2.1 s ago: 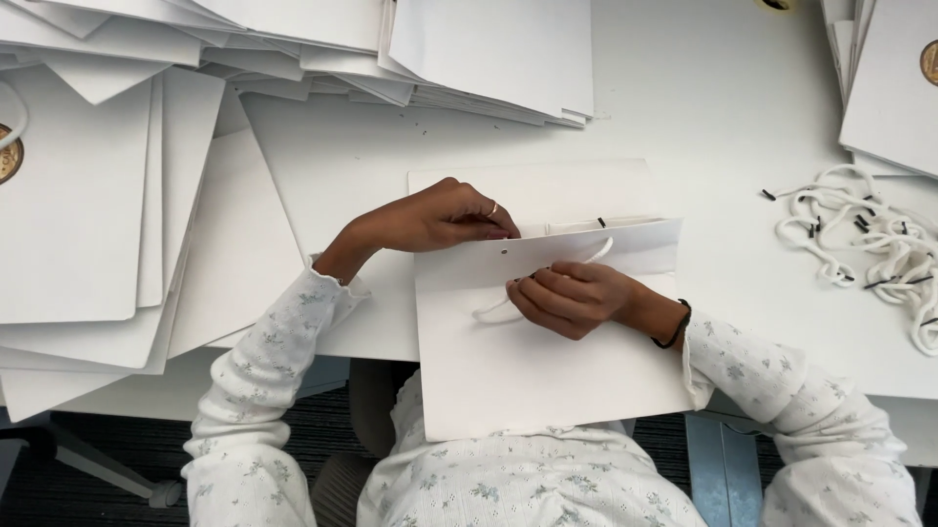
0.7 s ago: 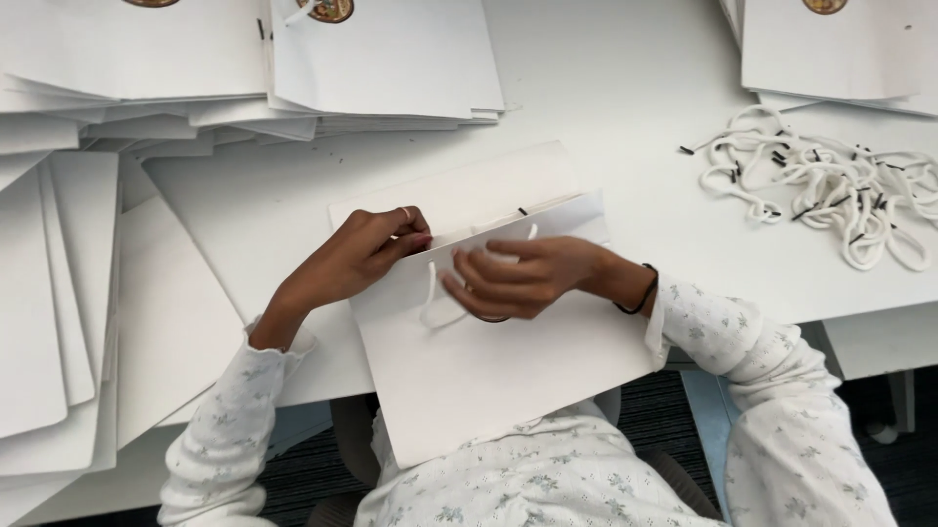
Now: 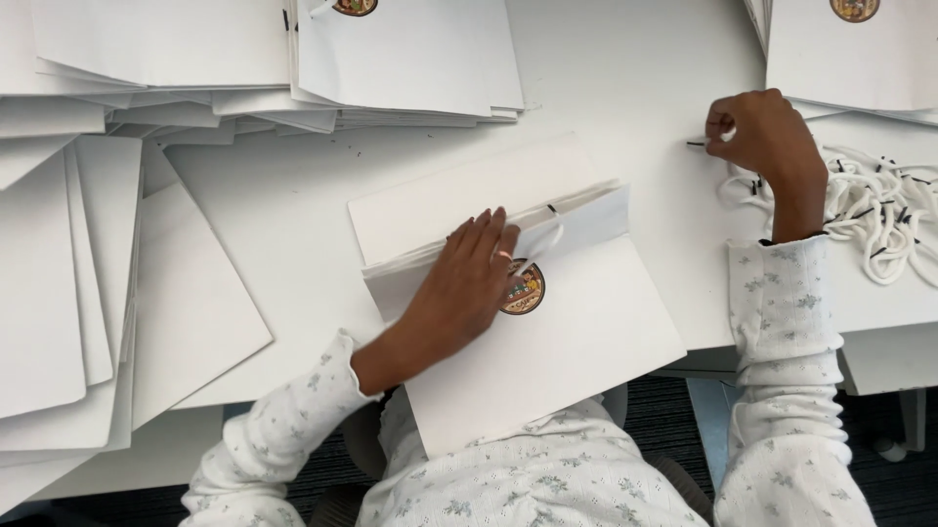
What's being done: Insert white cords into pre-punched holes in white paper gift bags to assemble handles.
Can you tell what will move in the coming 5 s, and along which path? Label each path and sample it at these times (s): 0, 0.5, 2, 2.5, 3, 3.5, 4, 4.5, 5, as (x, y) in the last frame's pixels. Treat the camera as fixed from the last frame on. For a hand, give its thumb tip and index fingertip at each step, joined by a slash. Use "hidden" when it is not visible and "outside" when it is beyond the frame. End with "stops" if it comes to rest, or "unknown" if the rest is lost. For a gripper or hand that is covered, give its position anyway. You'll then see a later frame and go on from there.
white paper gift bag with round logo: (516, 300) (516, 288) (502, 283) (504, 284) (512, 284) (515, 280) (516, 278) (505, 277) (514, 280)
white cord with black tips: (728, 139) (637, 220) (603, 235) (590, 256) (706, 232) (662, 237) (619, 242) (593, 239) (593, 237)
left hand: (517, 278)/(508, 227) (546, 295)/(534, 235) (520, 311)/(546, 278) (521, 313)/(545, 280) (529, 317)/(553, 288) (529, 313)/(555, 285) (541, 317)/(554, 288) (539, 319)/(540, 297) (542, 322)/(542, 301)
right hand: (723, 154)/(722, 140) (632, 225)/(640, 210) (577, 232)/(588, 214) (580, 240)/(577, 227) (800, 170)/(826, 169) unknown

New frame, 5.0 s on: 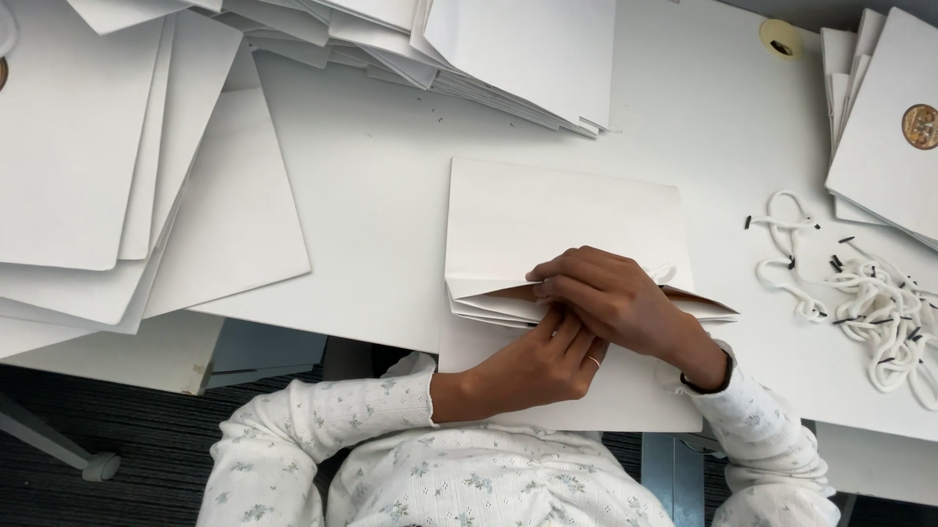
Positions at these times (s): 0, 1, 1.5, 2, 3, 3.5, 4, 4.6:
white paper gift bag with round logo: (569, 293) (521, 138) hidden hidden hidden hidden hidden hidden
white paper gift bag with round logo: (897, 135) (897, 135) (897, 135) (897, 135) (724, 265) (637, 330) (639, 325) (603, 334)
white cord with black tips: (665, 275) (342, 11) hidden hidden hidden hidden hidden hidden
white cord with black tips: (790, 290) (790, 290) (790, 290) (790, 290) (790, 290) (790, 290) (790, 258) (795, 303)
left hand: (582, 341)/(588, 321) (327, 90)/(300, 63) unknown

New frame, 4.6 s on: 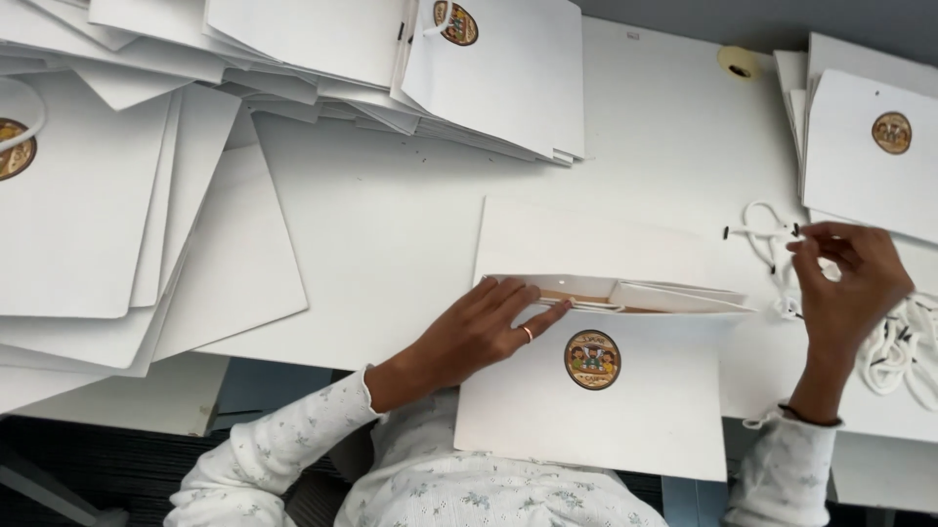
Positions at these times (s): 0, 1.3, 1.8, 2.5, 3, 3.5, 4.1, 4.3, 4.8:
white paper gift bag with round logo: (594, 344) (539, 310) (540, 315) (539, 324) (536, 330) stops
white cord with black tips: (791, 293) (646, 357) (663, 367) (670, 370) (555, 290) (702, 349) (585, 339) (583, 343) (599, 344)
left hand: (520, 319)/(564, 298) (483, 334)/(484, 323) (482, 313)/(496, 296) (472, 302)/(496, 283) (470, 281)/(486, 265) (495, 275)/(486, 252) (509, 288)/(484, 286) (510, 287)/(483, 284) (515, 312)/(484, 310)
right hand: (802, 243)/(805, 236) (506, 309)/(506, 296) (507, 319)/(508, 293) (517, 322)/(498, 300) (593, 294)/(589, 287) (904, 375)/(892, 382) (602, 282)/(607, 273) (595, 287)/(598, 278) (597, 284)/(610, 271)

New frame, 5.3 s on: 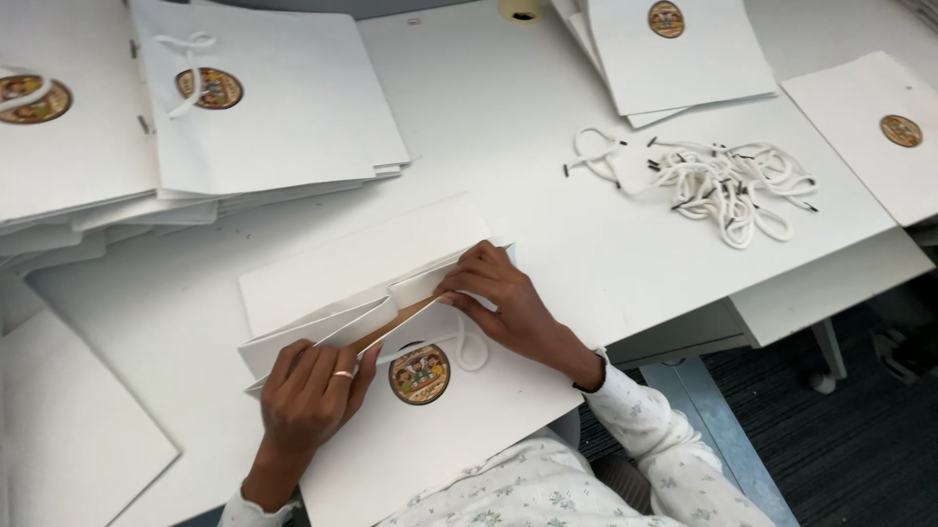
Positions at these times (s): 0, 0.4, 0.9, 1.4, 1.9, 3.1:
white cord with black tips: (595, 151) (595, 151) (595, 151) (564, 148) (550, 260) (483, 292)
left hand: (377, 352)/(351, 359) (375, 350)/(350, 364) (388, 360)/(364, 355) (428, 358)/(395, 305) (432, 364)/(429, 320) (424, 377)/(432, 343)
right hand: (444, 302)/(443, 290) (452, 301)/(443, 277) (589, 213)/(578, 164) (561, 178)/(559, 171) (502, 268)/(500, 257) (462, 299)/(454, 287)

